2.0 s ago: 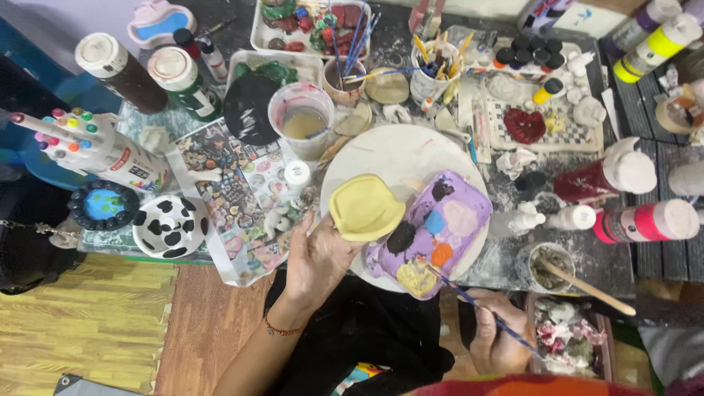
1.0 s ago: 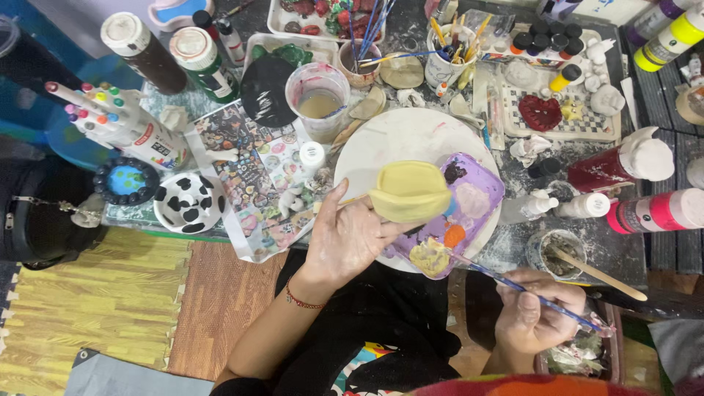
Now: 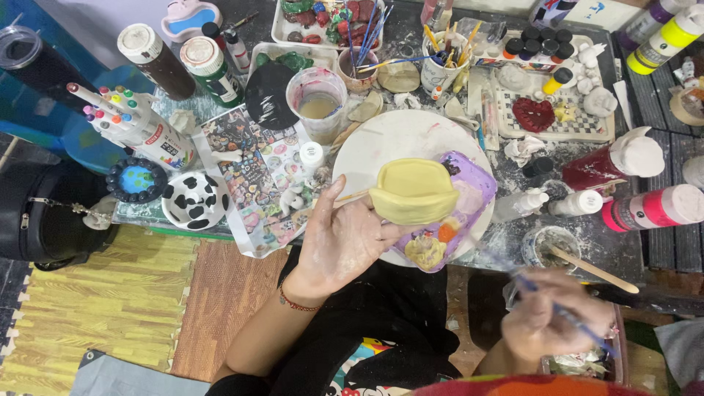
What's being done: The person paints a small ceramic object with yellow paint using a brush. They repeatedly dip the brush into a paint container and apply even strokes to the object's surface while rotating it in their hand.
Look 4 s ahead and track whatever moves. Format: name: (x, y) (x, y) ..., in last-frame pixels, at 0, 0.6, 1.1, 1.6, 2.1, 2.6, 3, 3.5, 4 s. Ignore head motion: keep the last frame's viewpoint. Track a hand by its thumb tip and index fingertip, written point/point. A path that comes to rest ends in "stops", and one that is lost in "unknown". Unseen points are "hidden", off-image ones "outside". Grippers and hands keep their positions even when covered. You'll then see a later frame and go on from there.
blue-handled paintbrush: (556, 308) (548, 310) (546, 309) (526, 311) (486, 307) (538, 303) (500, 307) (518, 303) (499, 317)
left hand: (340, 178)/(411, 187) (345, 175)/(416, 182) (345, 177)/(416, 180) (349, 179)/(419, 187) (348, 181)/(415, 185) (346, 182)/(417, 181) (342, 182)/(401, 175) (343, 179)/(409, 174) (348, 175)/(422, 182)
right hand: (530, 300)/(542, 286) (528, 304)/(540, 294) (518, 303)/(528, 290) (509, 304)/(521, 292) (484, 318)/(493, 305) (532, 308)/(544, 304) (498, 322)/(506, 313) (500, 305)/(510, 291) (486, 334)/(499, 311)

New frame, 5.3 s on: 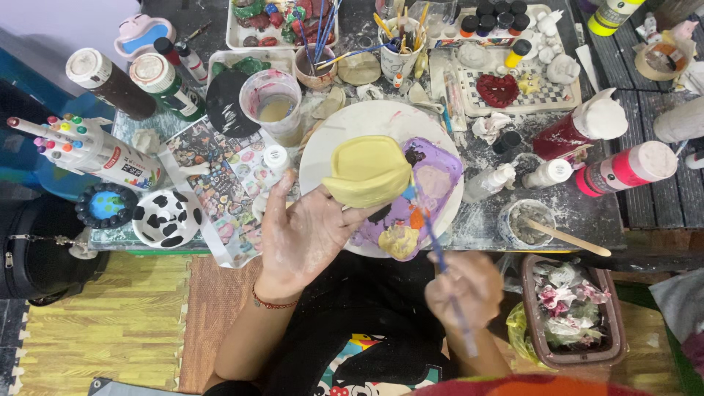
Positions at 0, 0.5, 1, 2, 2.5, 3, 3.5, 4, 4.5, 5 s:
yellow ceramic dish: (367, 171) (364, 166) (364, 166) (360, 159) (361, 157) (354, 152) (356, 154) (361, 155) (362, 158) (367, 162)
blue-handled paintbrush: (443, 267) (412, 286) (460, 294) (404, 284) (393, 278) (400, 282) (464, 256) (416, 259) (489, 255) (502, 264)
left hand: (287, 169)/(353, 152) (287, 168)/(357, 151) (286, 166)/(361, 151) (285, 177)/(356, 148) (293, 186)/(360, 151) (284, 178)/(352, 140) (277, 174)/(361, 148) (282, 175)/(361, 151) (283, 175)/(363, 149) (290, 181)/(367, 159)
right hand: (431, 280)/(438, 269) (416, 281)/(428, 294) (436, 279)/(438, 275) (404, 274)/(413, 283) (396, 277)/(404, 284) (400, 286)/(412, 283) (457, 258)/(449, 251) (413, 271)/(418, 264) (486, 267)/(477, 250) (489, 253)/(478, 250)

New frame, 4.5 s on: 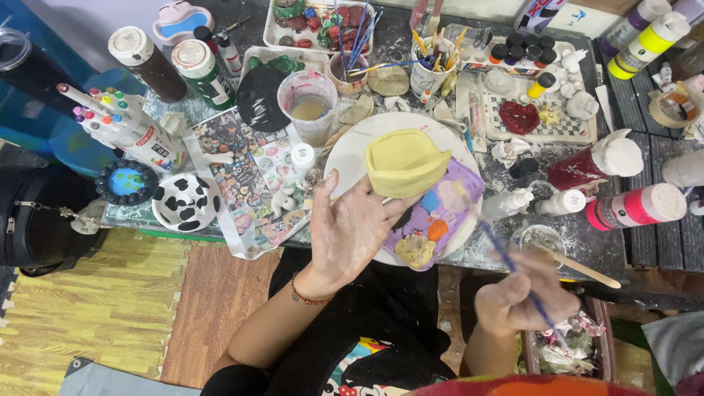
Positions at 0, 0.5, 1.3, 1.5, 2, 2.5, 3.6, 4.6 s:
blue-handled paintbrush: (515, 270) (525, 280) (436, 272) (475, 267) (532, 254) (411, 286) (470, 264) (479, 265)
left hand: (331, 171)/(405, 156) (335, 178)/(407, 166) (337, 190)/(398, 157) (338, 186)/(406, 158) (332, 185)/(402, 158) stops
right hand: (512, 280)/(502, 264) (513, 268)/(500, 264) (431, 275)/(431, 268) (472, 270)/(463, 269) (540, 268)/(547, 257) (402, 289)/(417, 291) (452, 253)/(456, 253) (472, 264)/(477, 255)

